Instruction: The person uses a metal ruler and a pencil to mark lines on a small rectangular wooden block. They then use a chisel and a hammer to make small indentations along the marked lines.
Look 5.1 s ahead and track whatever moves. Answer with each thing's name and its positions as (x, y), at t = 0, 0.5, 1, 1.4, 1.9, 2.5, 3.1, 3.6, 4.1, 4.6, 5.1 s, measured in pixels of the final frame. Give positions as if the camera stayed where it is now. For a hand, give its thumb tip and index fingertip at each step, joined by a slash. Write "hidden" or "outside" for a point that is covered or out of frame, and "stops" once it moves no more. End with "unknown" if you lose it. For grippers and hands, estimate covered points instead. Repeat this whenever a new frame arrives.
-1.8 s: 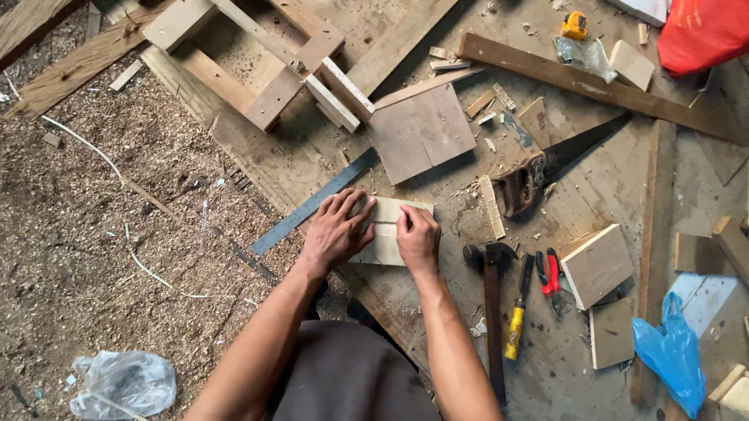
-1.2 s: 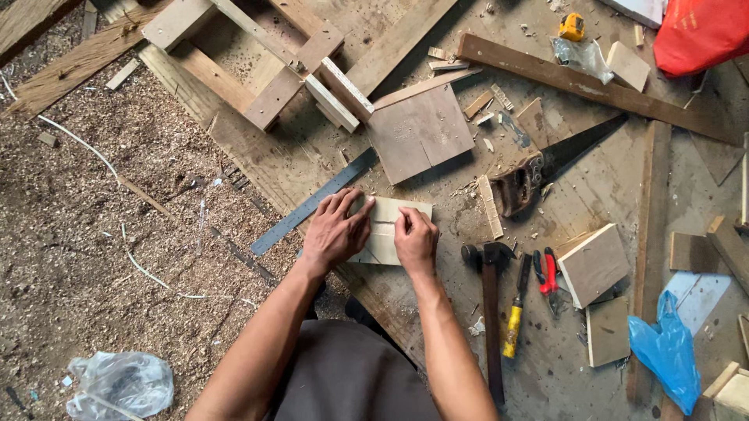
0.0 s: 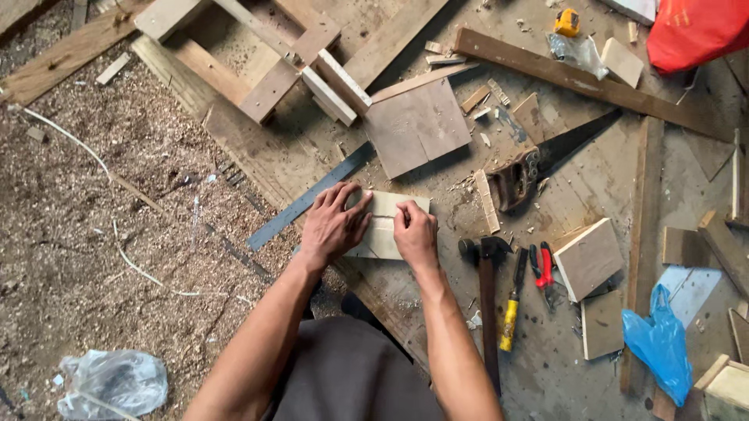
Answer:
small grooved wooden block: (383, 226) (382, 226) (388, 228) (387, 222) (385, 222) (383, 223) (388, 223) (403, 210) (404, 229) (396, 232) (396, 232)
metal ruler: (311, 195) (311, 195) (311, 195) (311, 195) (311, 195) (311, 195) (311, 195) (311, 195) (311, 195) (323, 174) (344, 208)
small thin pencil: (404, 213) (400, 220) (410, 234) (407, 208) (405, 207) (403, 204) (424, 240) (412, 240) (399, 258) stops
left hand: (368, 216)/(368, 193) (367, 216)/(368, 193) (368, 215)/(370, 192) (370, 214)/(372, 191) (369, 216)/(371, 193) (367, 214)/(368, 191) (370, 217)/(361, 184) (395, 237)/(393, 195) (386, 249)/(366, 209) (306, 194)/(301, 188) (334, 210)/(368, 205)
right hand: (399, 210)/(399, 205) (399, 220)/(397, 218) (405, 230)/(407, 224) (401, 202)/(403, 197) (398, 203)/(400, 197) (398, 204)/(397, 202) (419, 237)/(419, 233) (416, 242)/(417, 238) (419, 241)/(419, 240) (419, 250)/(420, 246) (413, 253)/(417, 237)

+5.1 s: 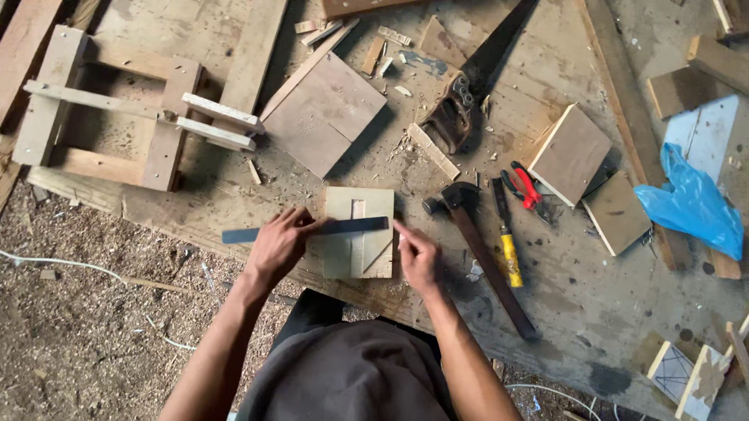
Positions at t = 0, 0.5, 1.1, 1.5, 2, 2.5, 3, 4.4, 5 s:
left hand: (300, 235)/(331, 215) (313, 225)/(318, 195) (310, 228)/(323, 207) (302, 225)/(319, 203) (289, 233)/(293, 212) (306, 233)/(302, 212) (362, 240)/(366, 221) (357, 238)/(362, 216) (352, 237)/(369, 217)
right hand: (401, 238)/(396, 222) (397, 242)/(385, 223) (399, 243)/(385, 219) (398, 241)/(385, 220) (398, 244)/(385, 221) (398, 248)/(385, 225) (398, 249)/(383, 224) (395, 250)/(380, 226) (390, 225)/(392, 217)

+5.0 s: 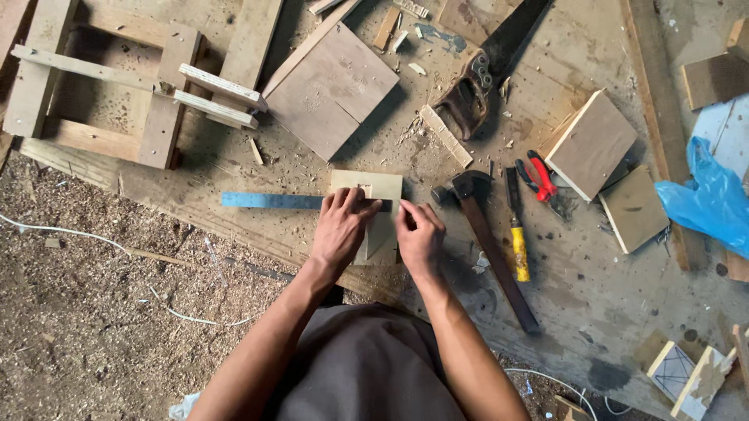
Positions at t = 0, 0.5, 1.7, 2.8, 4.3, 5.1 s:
small grooved wooden block: (365, 218) (365, 218) (365, 218) (365, 218) (357, 201) (354, 193)
metal ruler: (307, 202) (310, 200) (311, 200) (318, 182) (362, 223) (352, 218)
left hand: (361, 219)/(379, 198) (360, 224)/(381, 197) (386, 238)/(381, 198) (355, 273)/(355, 237) (363, 271)/(350, 274) (351, 238)/(351, 176)
right hand: (402, 208)/(403, 200) (398, 208)/(400, 199) (400, 212)/(399, 204) (411, 216)/(412, 208) (378, 248)/(374, 244) (377, 234)/(376, 229)

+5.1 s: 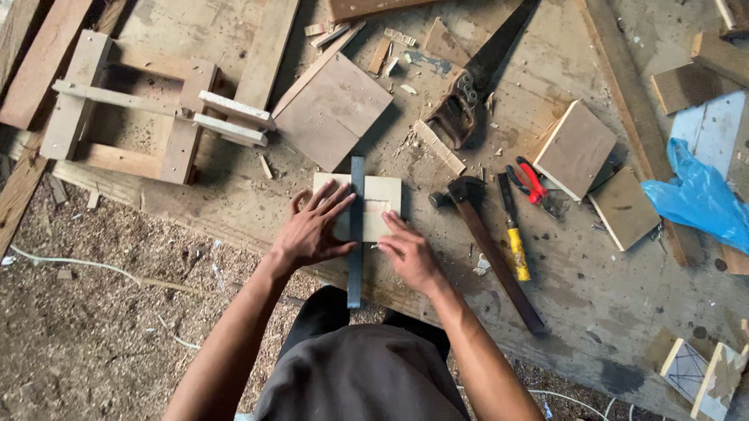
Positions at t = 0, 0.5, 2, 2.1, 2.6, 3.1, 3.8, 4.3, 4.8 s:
right hand: (379, 247)/(379, 243) (384, 215)/(383, 208) (381, 215)/(379, 208) (381, 216)/(379, 208) (381, 216)/(379, 208) (387, 219)/(386, 213) (363, 284)/(360, 285) (374, 272)/(373, 267) (378, 215)/(380, 210)

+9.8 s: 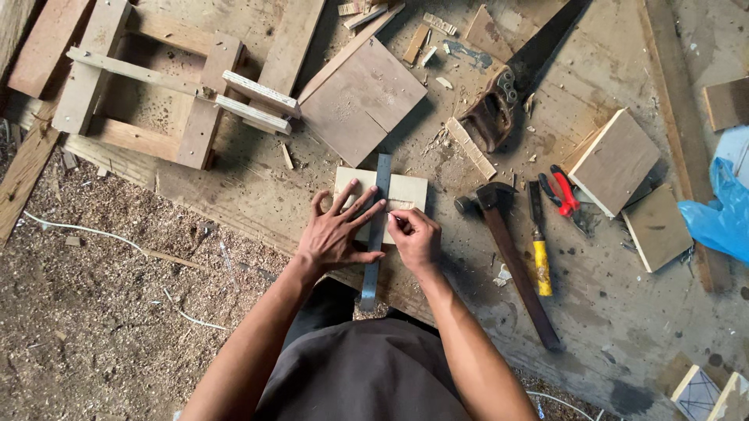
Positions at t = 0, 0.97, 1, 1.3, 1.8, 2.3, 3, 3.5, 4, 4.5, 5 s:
metal ruler: (376, 232) (364, 241) (363, 242) (363, 242) (362, 246) (364, 244) (349, 226) (345, 226) (340, 222) (302, 198) (293, 196)
small thin pencil: (392, 215) (388, 228) (387, 229) (386, 237) (387, 242) (393, 236) (391, 231) (395, 231) (407, 219) (414, 212) (410, 210)
left hand: (384, 261)/(382, 199) (375, 252)/(382, 199) (375, 252)/(382, 199) (375, 253)/(382, 200) (376, 252)/(381, 199) (378, 254)/(361, 198) (362, 248)/(354, 209) (363, 248)/(355, 213) (349, 245)/(347, 219) (302, 206)/(296, 184) (375, 237)/(351, 211)
right hand: (391, 216)/(393, 214) (387, 229)/(388, 224) (387, 229)/(387, 225) (387, 239)/(388, 235) (387, 243)/(388, 240) (392, 234)/(395, 233) (390, 232)/(391, 231) (388, 233)/(392, 235) (403, 221)/(403, 224) (414, 212)/(410, 223) (407, 208)/(412, 222)

